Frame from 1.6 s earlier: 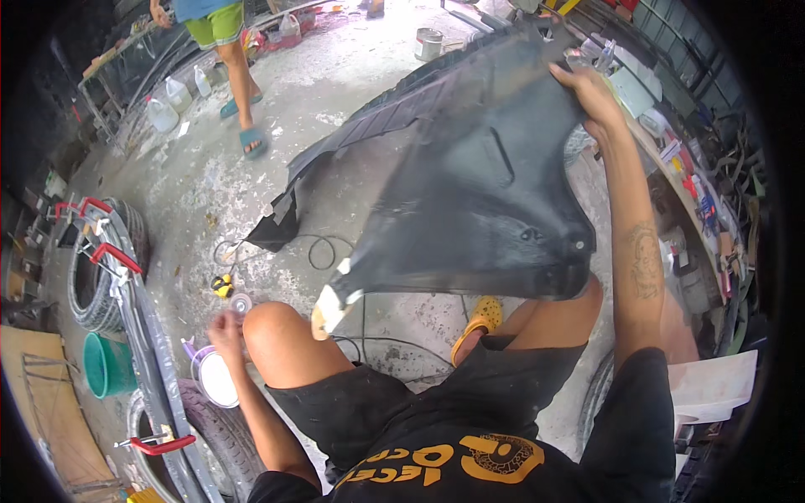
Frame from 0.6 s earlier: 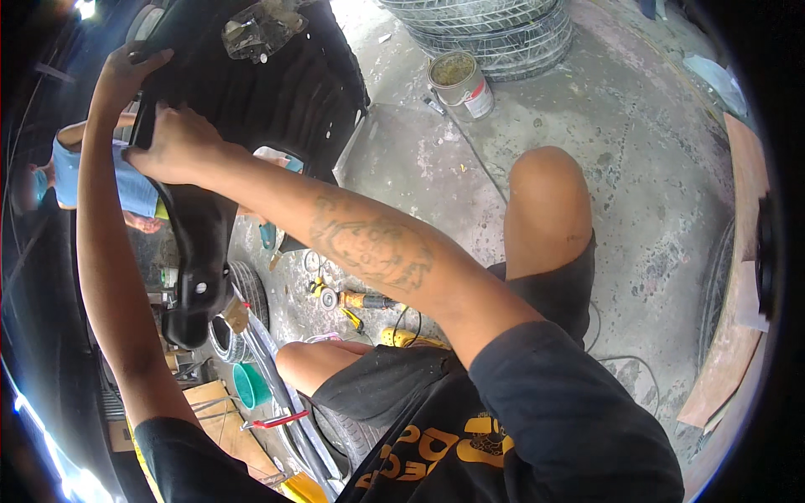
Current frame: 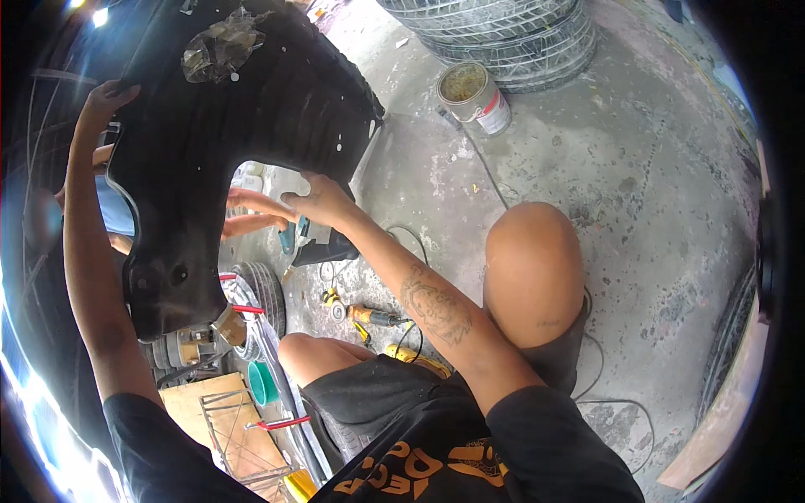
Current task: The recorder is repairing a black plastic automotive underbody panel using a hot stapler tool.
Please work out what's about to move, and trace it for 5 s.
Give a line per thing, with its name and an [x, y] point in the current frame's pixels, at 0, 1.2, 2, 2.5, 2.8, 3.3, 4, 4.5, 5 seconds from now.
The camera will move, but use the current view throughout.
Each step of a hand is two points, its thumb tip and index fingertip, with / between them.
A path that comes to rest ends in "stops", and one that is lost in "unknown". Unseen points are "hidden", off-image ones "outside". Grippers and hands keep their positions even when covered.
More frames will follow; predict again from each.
black plastic underbody panel: [245, 119] [252, 129] [202, 59] [159, 60] [179, 80] [326, 275] [385, 280] [385, 289] [380, 285]
ragged dark repair patch: hidden hidden hidden hidden hidden [271, 344] [271, 344] [271, 344] [376, 293]
left hand: [133, 86]/[130, 84] [173, 60]/[156, 41] unknown
right hand: [279, 202]/[297, 176] [347, 131]/[353, 145] [256, 47]/[247, 77] [253, 30]/[191, 81] [262, 59]/[196, 107] [354, 232]/[339, 212] [419, 296]/[406, 278] [415, 290]/[400, 286] [427, 273]/[410, 273]

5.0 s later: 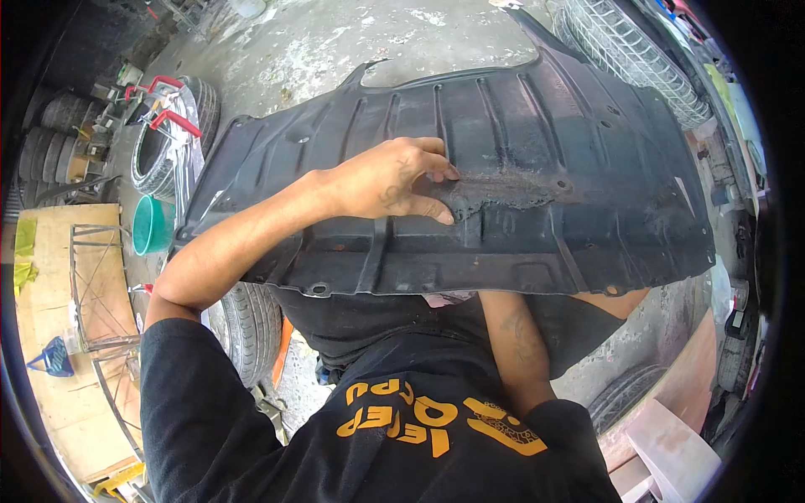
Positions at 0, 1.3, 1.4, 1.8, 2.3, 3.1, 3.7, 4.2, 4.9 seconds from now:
black plastic underbody panel: [459, 182] [454, 191] [452, 189] [451, 186] [416, 176] [195, 237] outside [352, 32] [374, 54]
ragged dark repair patch: [497, 195] [486, 153] [477, 148] [372, 70] [372, 70] [372, 70] [372, 70] hidden hidden
left hand: [447, 222]/[453, 175] [451, 147]/[417, 164] [448, 141]/[418, 164] [369, 66]/[360, 84] [347, 408]/[382, 335] [308, 229]/[325, 237] [250, 9]/[273, 1] [354, 70]/[359, 71] [350, 141]/[355, 146]
right hand: [495, 200]/[469, 187] [502, 264]/[486, 249] [504, 265]/[488, 251] [500, 265]/[484, 252] [551, 283]/[526, 252] [641, 236]/[646, 232] outside [470, 59]/[465, 57] [428, 88]/[417, 78]

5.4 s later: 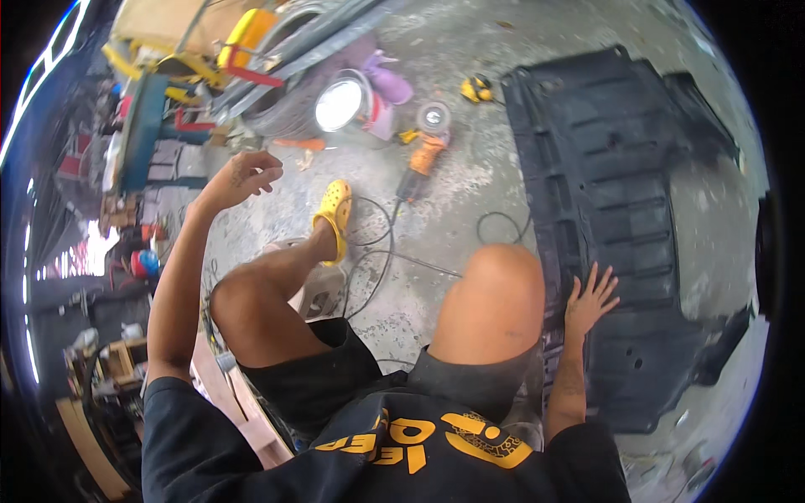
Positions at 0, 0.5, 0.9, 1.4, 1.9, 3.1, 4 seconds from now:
left hand: [281, 172]/[281, 170] [262, 217]/[264, 206] [267, 276]/[245, 270] [301, 273]/[285, 269] [287, 320]/[295, 325] outside outside
right hand: [580, 278]/[597, 263] [591, 270]/[605, 252] [605, 334]/[619, 314] [588, 389]/[614, 372] outside [272, 494]/[279, 491] outside/[232, 499]

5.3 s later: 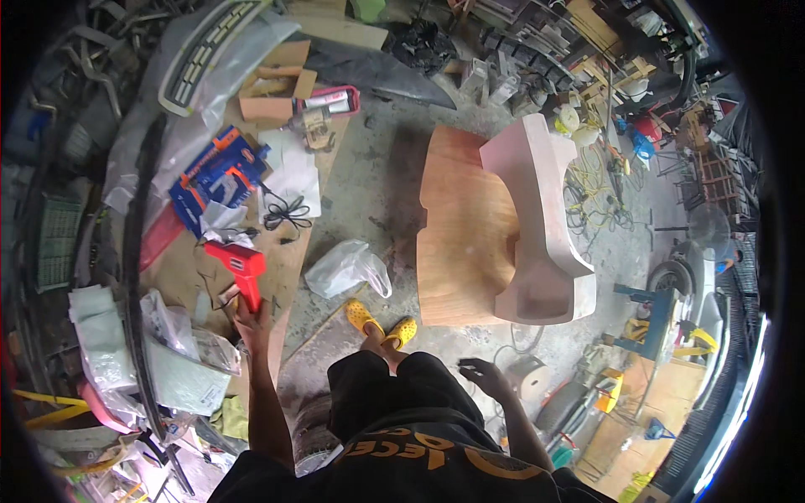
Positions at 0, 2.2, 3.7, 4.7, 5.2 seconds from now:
red hot stapler gun: [240, 267] [476, 418] outside outside [453, 450]
small clear bag of staples: hidden [264, 263] [584, 491] [497, 490] [487, 448]
left hand: [264, 300]/[252, 292] [289, 268]/[290, 262] [581, 484]/[576, 480] [491, 488]/[492, 484] [483, 449]/[484, 444]
right hand: [462, 373]/[460, 364] [439, 435]/[443, 419] outside outside [457, 453]/[452, 451]

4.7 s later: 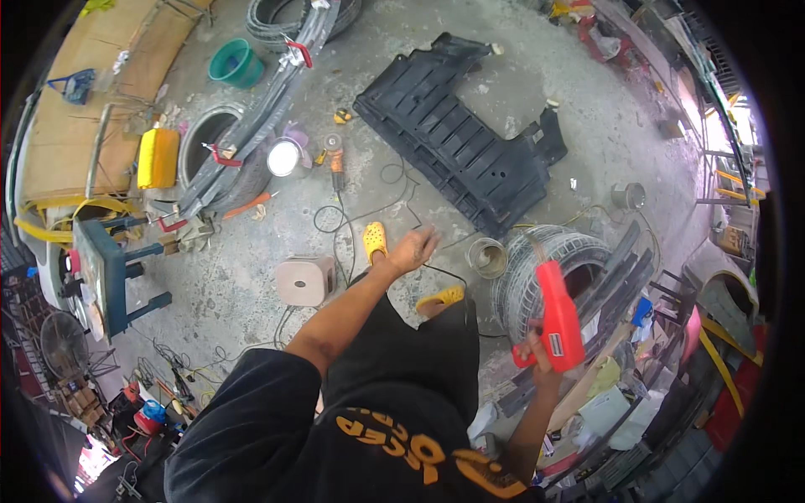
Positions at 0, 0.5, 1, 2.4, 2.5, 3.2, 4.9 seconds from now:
black plastic underbody panel: [455, 138] [455, 138] [455, 138] [455, 138] [455, 138] [448, 145] [436, 149]
red hot stapler gun: [557, 321] [441, 224] [425, 218] [423, 211] stops
small clear bag of staples: [430, 239] [384, 196] [409, 182] [367, 186] [369, 179] stops
left hand: [437, 237]/[429, 237] [389, 188]/[384, 194] [414, 182]/[406, 182] [375, 184]/[369, 175] [372, 182]/[367, 171] [420, 164]/[419, 171] [391, 162]/[413, 159]
right hand: [535, 332]/[536, 318] [441, 232]/[444, 228] [427, 226]/[430, 226] [448, 156]/[453, 149] [446, 159]/[451, 148] [444, 180]/[444, 154] [431, 174]/[431, 154]

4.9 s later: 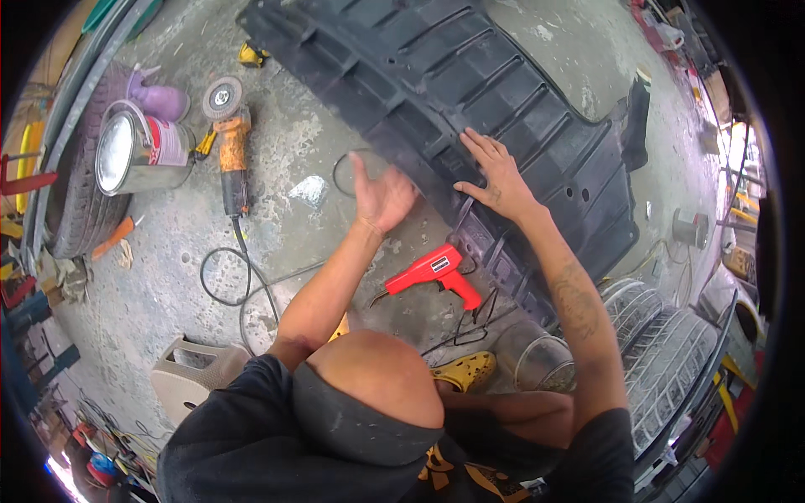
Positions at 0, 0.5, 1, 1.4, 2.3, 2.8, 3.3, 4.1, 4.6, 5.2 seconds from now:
black plastic underbody panel: [478, 126] [451, 111] [441, 107] [427, 104] [429, 107] [485, 121] stops
orange angle grinder: [231, 143] [231, 143] [231, 143] [231, 143] [231, 143] [231, 143] [231, 143] [231, 143] [229, 149] [207, 239]
right hand: [460, 185]/[462, 138] [433, 155]/[439, 116] [435, 158]/[437, 123] [423, 155]/[411, 107] [451, 164]/[425, 118] [479, 205]/[460, 188] [469, 251]/[451, 242] [474, 250]/[480, 234] [473, 197]/[479, 188] [527, 170]/[533, 165]

